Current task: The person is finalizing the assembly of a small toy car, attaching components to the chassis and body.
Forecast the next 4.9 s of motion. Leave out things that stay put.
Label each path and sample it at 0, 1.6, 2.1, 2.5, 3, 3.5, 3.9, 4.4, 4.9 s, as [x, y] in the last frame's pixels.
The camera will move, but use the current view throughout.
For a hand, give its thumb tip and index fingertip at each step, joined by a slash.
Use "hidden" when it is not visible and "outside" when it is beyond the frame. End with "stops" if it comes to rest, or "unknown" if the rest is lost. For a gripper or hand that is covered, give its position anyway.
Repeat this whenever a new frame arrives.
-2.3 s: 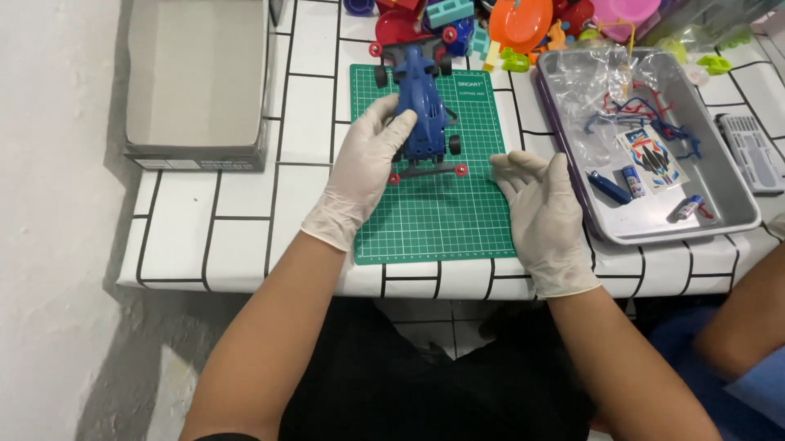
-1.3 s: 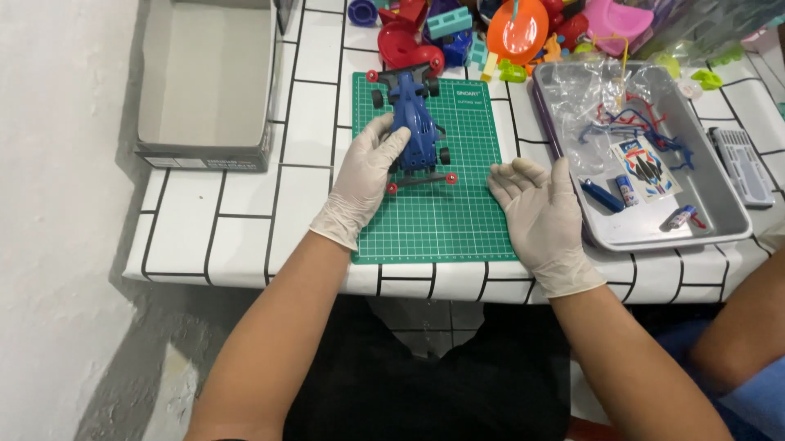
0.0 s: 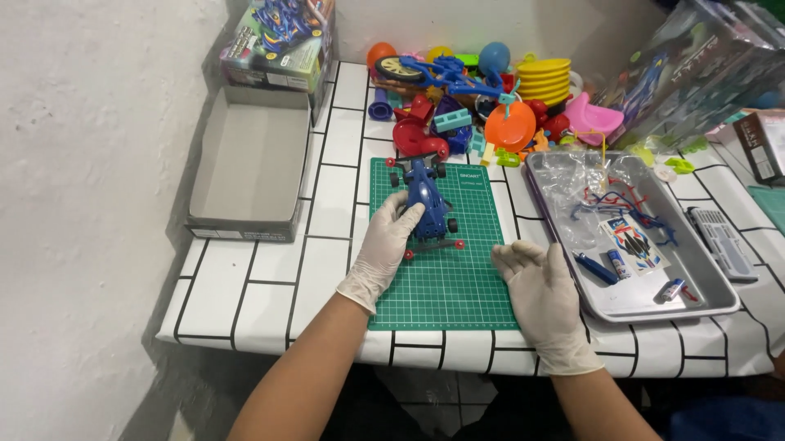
blue toy race car: [424, 203] [421, 190] [430, 160] [413, 150] [411, 142] [417, 146] [409, 143] [416, 151] [432, 151]
small blue plastic spoiler: hidden hidden [480, 236] [475, 159] [477, 170] [467, 169] [446, 184] stops
left hand: [430, 201]/[427, 189] [417, 189]/[415, 177] [429, 157]/[425, 148] [408, 145]/[406, 134] [416, 151]/[404, 131] [421, 157]/[409, 135] [419, 161]/[404, 136] [426, 170]/[407, 140] [442, 164]/[426, 126]

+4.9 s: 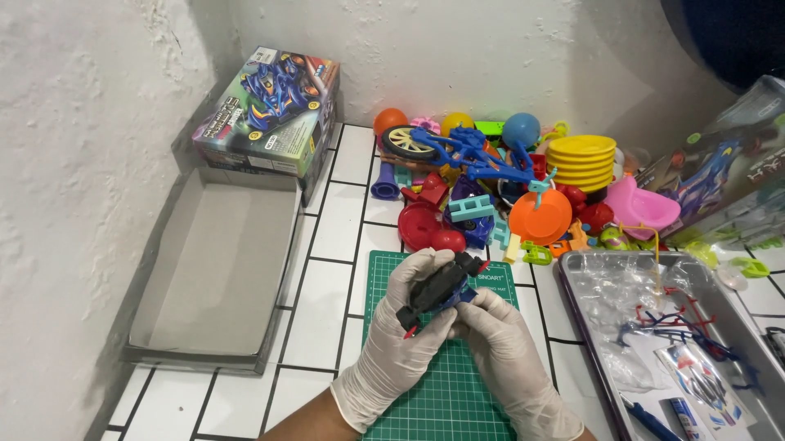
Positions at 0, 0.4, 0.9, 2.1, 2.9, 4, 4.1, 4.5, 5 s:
blue toy race car: [440, 289] [441, 290] [446, 293] [438, 289] [440, 286] [444, 276] [443, 279] [437, 280] [425, 280]
small blue plastic spoiler: [459, 298] [462, 297] [467, 296] [455, 300] [452, 299] [456, 314] [452, 309] [445, 305] [434, 313]
left hand: [454, 310]/[434, 254] [460, 310]/[449, 258] [461, 310]/[452, 264] [449, 310]/[442, 270] [447, 307]/[443, 268] [436, 284]/[449, 268] [431, 278]/[448, 268] [440, 286]/[448, 272] [433, 287]/[433, 278]
right hand: [461, 305]/[463, 313] [465, 305]/[460, 301] [469, 304]/[468, 306] [466, 311]/[461, 298] [463, 306]/[460, 307] [496, 283]/[465, 270] [489, 287]/[463, 270] [470, 295]/[452, 270] [442, 323]/[442, 306]

